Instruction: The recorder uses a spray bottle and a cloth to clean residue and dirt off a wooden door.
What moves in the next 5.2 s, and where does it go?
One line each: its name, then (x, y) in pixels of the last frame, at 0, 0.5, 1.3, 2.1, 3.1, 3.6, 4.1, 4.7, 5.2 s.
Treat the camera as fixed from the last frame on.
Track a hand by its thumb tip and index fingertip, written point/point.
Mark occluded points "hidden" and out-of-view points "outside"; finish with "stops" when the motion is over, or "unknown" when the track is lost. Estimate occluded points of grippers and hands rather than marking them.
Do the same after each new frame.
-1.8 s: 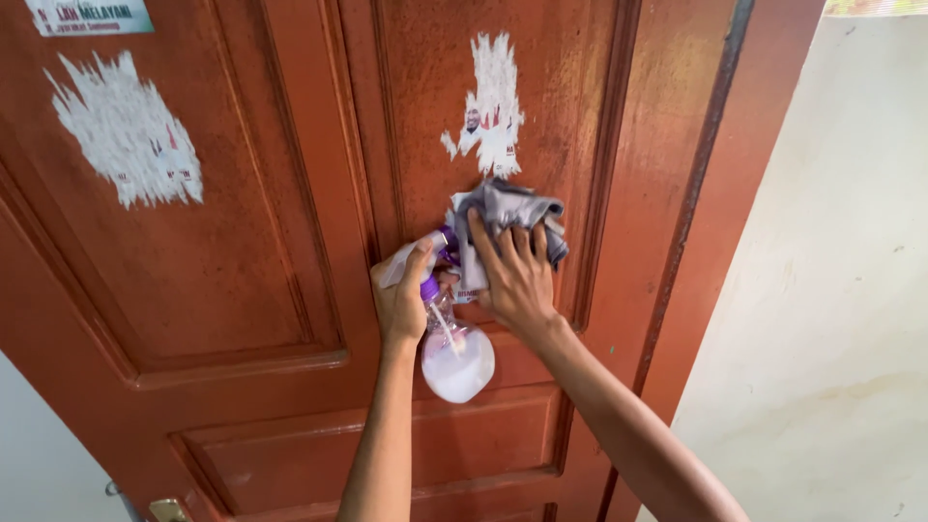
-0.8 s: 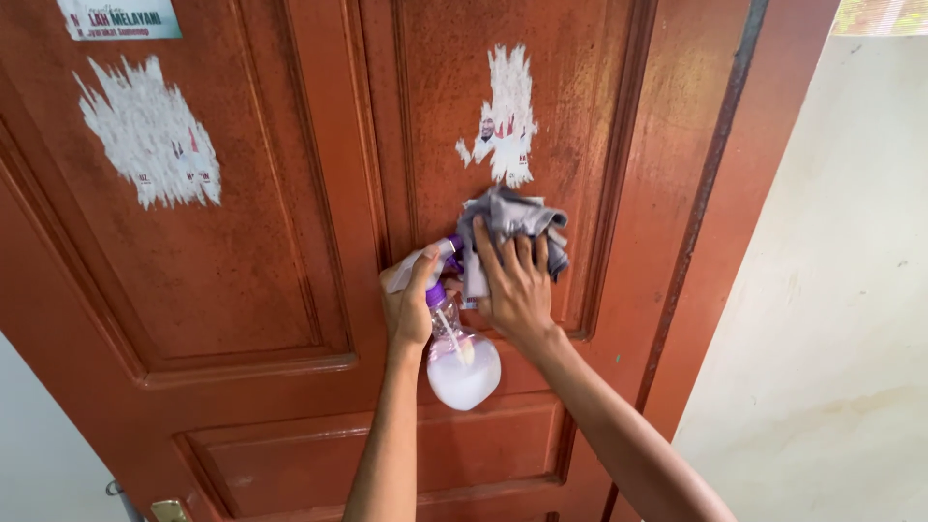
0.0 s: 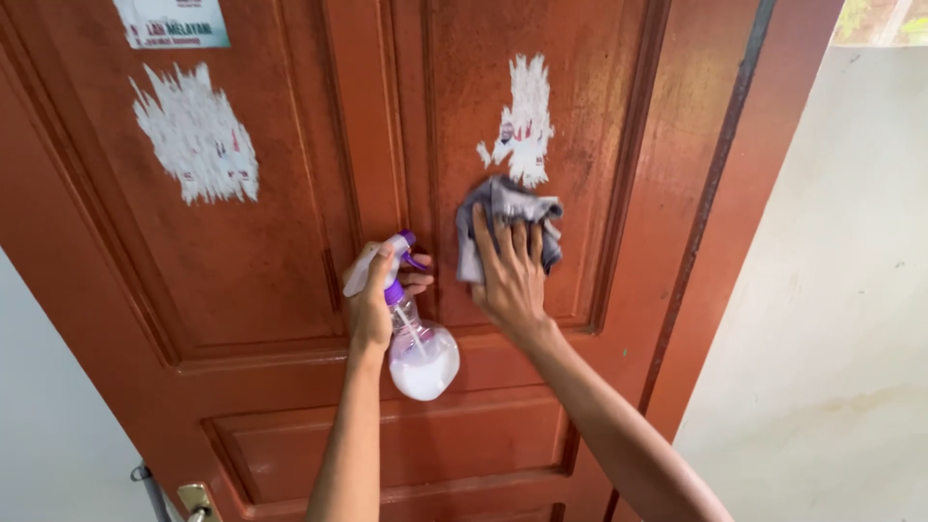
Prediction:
clear spray bottle with purple nozzle: (410, 325) (380, 317) (372, 316) (363, 320) (364, 321) (365, 325) (368, 326) (365, 324) (379, 356)
gray cleaning cloth: (508, 225) (463, 238) (448, 229) (443, 216) (446, 236) (443, 225) (460, 221) (454, 237) (455, 239)
left hand: (383, 243)/(405, 244) (362, 233)/(387, 235) (358, 233)/(386, 238) (346, 234)/(384, 236) (347, 236)/(385, 240) (345, 238)/(383, 242) (349, 242)/(384, 245) (344, 243)/(378, 247) (350, 285)/(385, 277)
right hand: (483, 273)/(477, 206) (436, 273)/(437, 211) (422, 262)/(409, 209) (422, 264)/(400, 207) (427, 276)/(411, 228) (420, 268)/(402, 211) (431, 263)/(432, 202) (422, 270)/(417, 218) (445, 272)/(446, 236)

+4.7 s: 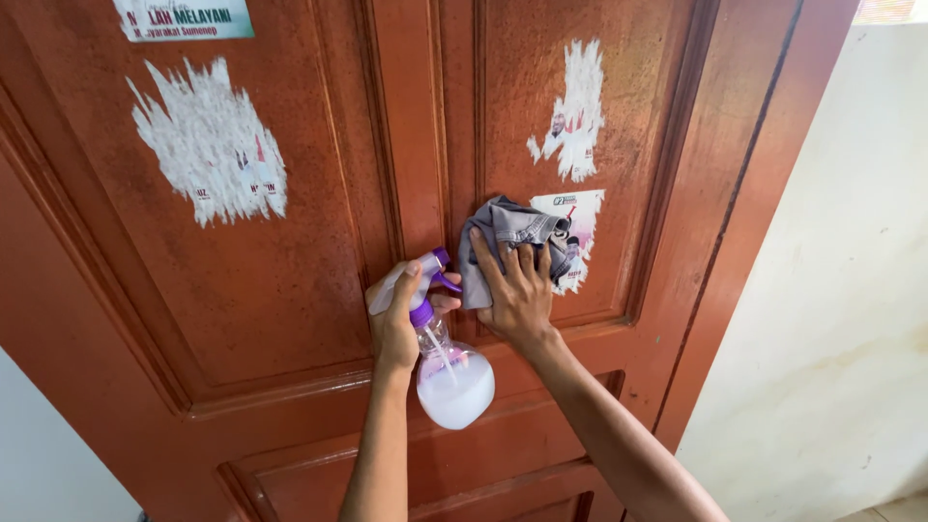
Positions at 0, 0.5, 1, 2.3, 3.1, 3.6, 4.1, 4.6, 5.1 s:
clear spray bottle with purple nozzle: (438, 347) (454, 379) outside (572, 479) (574, 478) (570, 477) (565, 480) (556, 478) (555, 472)
gray cleaning cloth: (513, 245) (514, 247) (485, 421) (507, 443) (512, 426) (511, 425) (505, 424) stops
left hand: (412, 262)/(438, 263) (421, 306)/(445, 293) (450, 443)/(473, 428) (503, 440)/(498, 426) (492, 431)/(502, 417) (490, 430)/(507, 418) (485, 432)/(499, 420) (483, 436)/(493, 420) (481, 436)/(489, 416)
right hand: (478, 282)/(476, 228) (505, 283)/(504, 245) (512, 394)/(494, 384) (570, 491)/(539, 432) (553, 471)/(527, 436) (548, 468)/(526, 438) (542, 469)/(523, 441) (530, 465)/(519, 446) (528, 463)/(521, 447)

